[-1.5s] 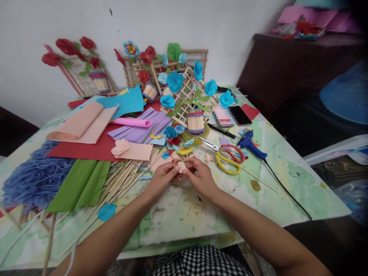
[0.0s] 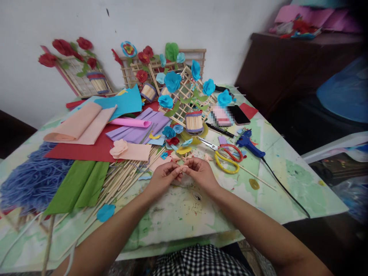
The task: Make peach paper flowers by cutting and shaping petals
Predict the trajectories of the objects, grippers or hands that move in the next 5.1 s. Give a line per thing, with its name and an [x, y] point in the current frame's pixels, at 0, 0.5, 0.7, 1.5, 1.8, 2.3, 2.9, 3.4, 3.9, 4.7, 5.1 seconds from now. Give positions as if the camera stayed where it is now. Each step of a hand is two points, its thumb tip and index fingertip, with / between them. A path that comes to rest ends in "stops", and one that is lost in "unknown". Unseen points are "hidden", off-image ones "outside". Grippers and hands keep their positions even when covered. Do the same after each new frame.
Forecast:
right hand: [182, 168]/[185, 168] [184, 167]/[182, 166] [184, 167]/[182, 165] [186, 164]/[187, 160] [185, 165]/[186, 161] [185, 165]/[184, 159] [183, 167]/[185, 167] [183, 170]/[184, 166] [183, 168]/[186, 172] stops

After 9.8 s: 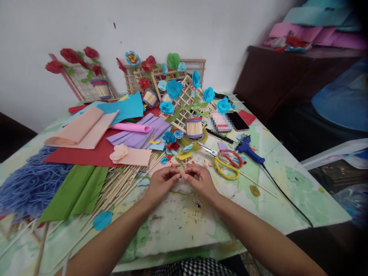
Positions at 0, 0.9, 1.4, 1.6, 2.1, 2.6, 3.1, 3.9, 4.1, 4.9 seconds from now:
small peach paper petal piece: [182, 175] [171, 162] [170, 160] [170, 159] [166, 159] [166, 160] [166, 160] [166, 160] stops
scissors with yellow and red handles: [222, 160] [219, 157] [216, 156] [190, 168] [186, 173] [186, 174] [186, 175] [188, 178] [188, 178] [190, 176]
left hand: [182, 175]/[181, 175] [171, 162]/[172, 164] [169, 160]/[168, 162] [168, 159]/[167, 161] [169, 162]/[168, 162] stops
right hand: [183, 174]/[181, 176] [226, 167]/[222, 154] [215, 162]/[224, 146] [192, 178]/[188, 162] [185, 185]/[184, 166] [186, 186]/[184, 168] [184, 186]/[184, 168] [188, 188]/[185, 171] [187, 188]/[185, 173] [188, 187]/[188, 169]

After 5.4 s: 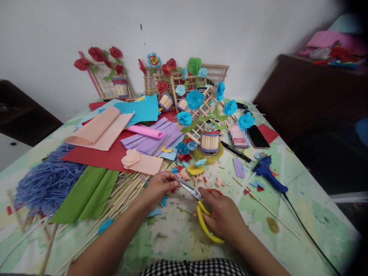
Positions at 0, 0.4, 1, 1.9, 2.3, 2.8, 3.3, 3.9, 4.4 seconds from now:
small peach paper petal piece: [178, 179] [180, 180] [180, 178] [179, 181] [178, 180] [178, 181] [183, 180] [183, 186] [183, 187]
scissors with yellow and red handles: [202, 201] [204, 201] [202, 200] [201, 203] [202, 203] [202, 205] [222, 185] [244, 202] [249, 205]
left hand: [181, 183]/[178, 181] [181, 180]/[179, 180] [182, 181]/[179, 176] [184, 183]/[182, 180] [183, 183]/[182, 180] [182, 186]/[179, 185] [183, 181]/[181, 178] [185, 188]/[183, 186] [186, 188]/[183, 186]
right hand: [199, 212]/[198, 189] [199, 208]/[200, 187] [197, 210]/[200, 187] [196, 213]/[198, 189] [198, 214]/[199, 191] [198, 215]/[198, 195] [224, 192]/[223, 177] [245, 205]/[246, 186] [183, 186]/[186, 193]

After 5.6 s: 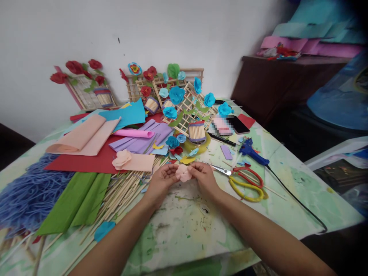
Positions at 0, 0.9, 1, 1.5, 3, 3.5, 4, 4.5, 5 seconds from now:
small peach paper petal piece: [183, 173] [180, 175] [180, 175] [175, 171] [170, 169] [170, 169] [170, 170] [170, 171] [169, 168]
scissors with yellow and red handles: [239, 179] [239, 179] [239, 179] [231, 173] [197, 180] [196, 182] [196, 182] [197, 182] [203, 177]
left hand: [183, 175]/[179, 167] [181, 173]/[180, 168] [181, 174]/[179, 168] [174, 168]/[175, 168] [174, 172]/[172, 165] [173, 167]/[171, 165] [173, 166]/[172, 166] [173, 167]/[173, 168] [170, 163]/[170, 165]
right hand: [188, 168]/[189, 173] [184, 173]/[184, 175] [184, 173]/[183, 175] [229, 171]/[230, 165] [194, 188]/[196, 167] [193, 188]/[195, 170] [193, 188]/[194, 171] [193, 188]/[194, 173] [199, 181]/[200, 167]

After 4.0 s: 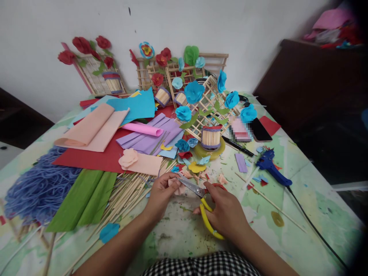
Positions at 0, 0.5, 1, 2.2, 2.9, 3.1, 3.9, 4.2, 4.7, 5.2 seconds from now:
scissors with yellow and red handles: [204, 197] [205, 198] [213, 193] [210, 196] [207, 196] [206, 195] [206, 197] [207, 198] [207, 198] [228, 181]
left hand: [181, 180]/[180, 178] [181, 181]/[181, 180] [179, 175]/[178, 175] [180, 178]/[176, 171] [180, 177]/[175, 174] [181, 177]/[178, 172] [184, 182]/[183, 178] [184, 181]/[183, 178] [184, 181]/[183, 180] [181, 179]/[176, 175]
right hand: [200, 204]/[203, 184] [201, 204]/[203, 186] [208, 198]/[211, 180] [205, 202]/[208, 183] [204, 202]/[207, 182] [203, 202]/[206, 182] [203, 204]/[205, 184] [203, 204]/[204, 184] [203, 204]/[204, 186] [228, 183]/[233, 171]

